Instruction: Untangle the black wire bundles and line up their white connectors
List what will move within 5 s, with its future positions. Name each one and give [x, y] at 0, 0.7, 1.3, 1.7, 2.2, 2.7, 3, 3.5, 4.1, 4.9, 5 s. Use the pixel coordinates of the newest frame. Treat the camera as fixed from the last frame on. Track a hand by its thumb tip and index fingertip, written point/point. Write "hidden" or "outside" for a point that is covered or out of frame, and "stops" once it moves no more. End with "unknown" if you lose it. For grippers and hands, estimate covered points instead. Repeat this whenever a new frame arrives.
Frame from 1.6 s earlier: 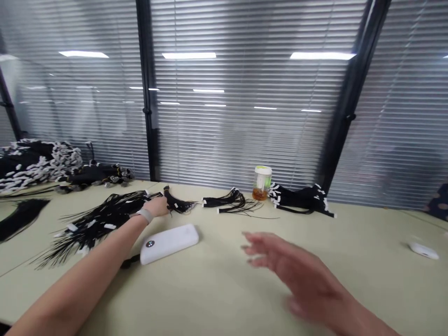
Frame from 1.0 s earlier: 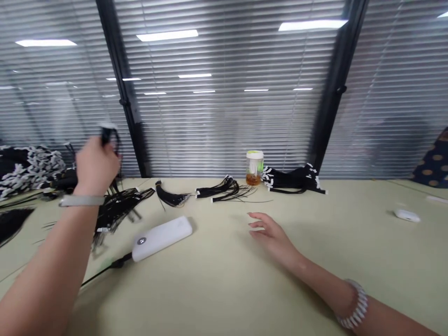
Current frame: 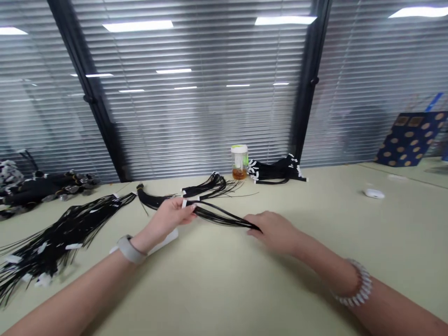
black wire bundle with white connectors: [223, 217] [229, 218] [234, 220] [236, 224] [244, 235] [242, 245] [242, 259] [242, 288] [240, 292] [243, 297] [243, 297]
left hand: [199, 205]/[194, 210] [200, 225]/[200, 220] [207, 226]/[202, 229] [211, 226]/[205, 230] [218, 235]/[213, 235] [212, 226]/[214, 237] [213, 224]/[215, 236] [217, 227]/[217, 246] [219, 229]/[218, 249] [216, 231]/[217, 250] [217, 231]/[218, 251]
right hand: [249, 231]/[248, 231] [263, 203]/[261, 207] [281, 205]/[283, 203] [255, 204]/[252, 196] [259, 202]/[255, 209] [252, 203]/[244, 212] [245, 212]/[235, 222] [226, 235]/[230, 256] [237, 232]/[233, 227] [222, 265]/[231, 280] [221, 264]/[227, 280]

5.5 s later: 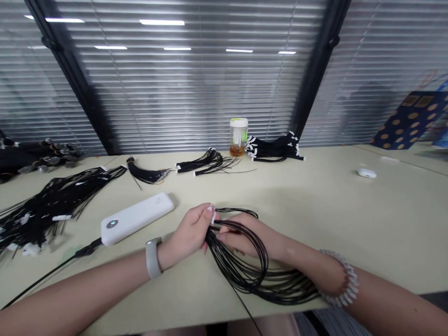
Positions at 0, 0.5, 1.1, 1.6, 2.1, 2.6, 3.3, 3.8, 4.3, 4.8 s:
black wire bundle with white connectors: [241, 264] [238, 247] [237, 255] [236, 264] [237, 266] [234, 260] [235, 251] stops
left hand: [216, 206]/[217, 223] [213, 197]/[213, 216] [215, 200]/[213, 222] [217, 204]/[216, 227] [220, 208]/[218, 232] [215, 200]/[215, 217] [214, 197]/[215, 214] [215, 199]/[215, 216] stops
right hand: [223, 238]/[229, 250] [266, 183]/[259, 181] [232, 213]/[234, 220] [233, 217]/[232, 225] [228, 220]/[234, 229] [235, 220]/[251, 227] [227, 234]/[236, 250] [225, 232]/[232, 245] [245, 228]/[250, 238] [294, 161]/[288, 153]

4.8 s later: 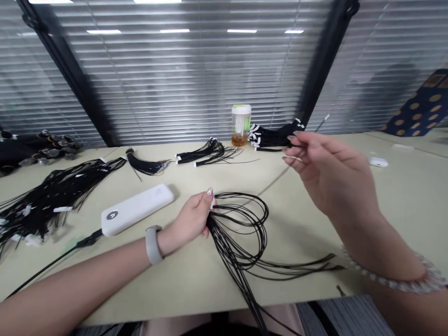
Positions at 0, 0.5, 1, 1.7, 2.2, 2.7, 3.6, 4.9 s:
black wire bundle with white connectors: [239, 241] [239, 246] [240, 251] [242, 253] [240, 254] [237, 240] [234, 234] [236, 235]
left hand: [215, 189]/[217, 209] [217, 192]/[218, 214] [222, 197]/[218, 217] [223, 199]/[219, 219] [224, 200]/[223, 219] [220, 195]/[220, 212] [214, 189]/[215, 204] [216, 191]/[216, 209]
right hand: [302, 147]/[296, 139] [238, 204]/[243, 214] [232, 206]/[237, 218] [232, 205]/[240, 219] [229, 205]/[237, 219] [236, 202]/[240, 207] [233, 230]/[246, 240] [244, 190]/[240, 191]

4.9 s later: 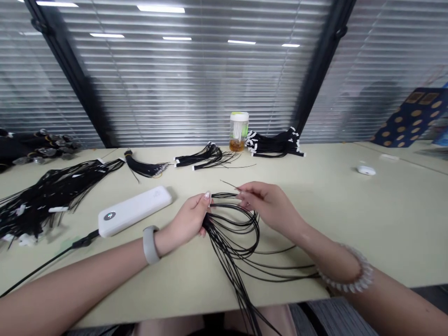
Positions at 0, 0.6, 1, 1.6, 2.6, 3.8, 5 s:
black wire bundle with white connectors: [232, 237] [231, 242] [231, 242] [234, 250] [230, 238] [232, 238] [232, 243]
left hand: [214, 194]/[214, 211] [215, 194]/[214, 215] [217, 195]/[215, 216] [222, 202]/[221, 219] [214, 193]/[215, 209] [217, 197]/[213, 213] [217, 197]/[216, 215]
right hand: [241, 193]/[237, 194] [232, 210]/[235, 220] [232, 207]/[232, 214] [225, 209]/[231, 214] [228, 229]/[233, 237] [239, 221]/[245, 229] [237, 202]/[239, 212]

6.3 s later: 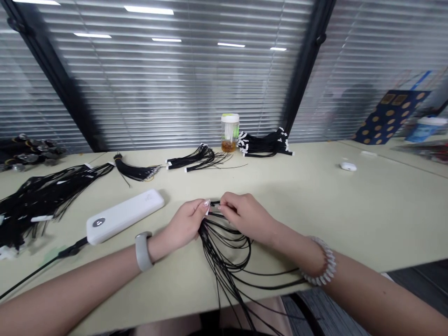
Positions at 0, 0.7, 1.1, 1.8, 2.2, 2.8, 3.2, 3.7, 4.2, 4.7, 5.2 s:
black wire bundle with white connectors: [225, 247] [225, 249] [220, 235] [219, 233] [222, 236] [221, 230] [223, 234] [221, 244] [220, 244] [220, 244] [222, 248]
left hand: [211, 202]/[205, 219] [213, 203]/[207, 220] [205, 192]/[204, 210] [204, 192]/[203, 210] [206, 195]/[205, 211] [205, 193]/[205, 210] [207, 194]/[205, 213] [208, 198]/[205, 218] [208, 197]/[206, 219] [209, 198]/[206, 219] [212, 202]/[206, 221]
right hand: [221, 207]/[223, 214] [219, 208]/[221, 216] [228, 208]/[235, 204] [222, 235]/[236, 250] [215, 235]/[226, 242] [256, 205]/[252, 212] [248, 188]/[237, 169] [223, 209]/[225, 219] [224, 211]/[228, 221] [225, 210]/[225, 218] [218, 212]/[224, 221]

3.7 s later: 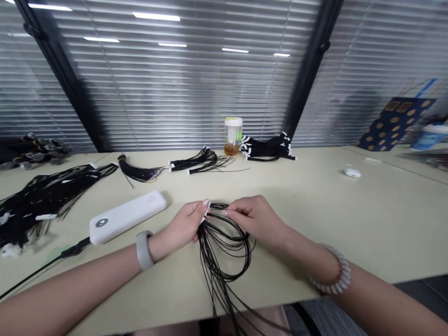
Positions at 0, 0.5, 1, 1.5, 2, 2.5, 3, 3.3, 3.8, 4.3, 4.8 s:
black wire bundle with white connectors: [223, 248] [222, 249] [223, 248] [224, 253] [221, 237] [225, 239] [226, 236] [227, 239] [227, 244] [227, 249] [226, 250]
right hand: [226, 213]/[228, 223] [227, 215]/[231, 225] [228, 214]/[228, 222] [221, 216]/[227, 225] [230, 217]/[246, 224] [221, 239]/[224, 253] [253, 204]/[248, 212] [280, 164]/[278, 146] [230, 211]/[235, 219] [227, 214]/[229, 225] [225, 212]/[227, 225]

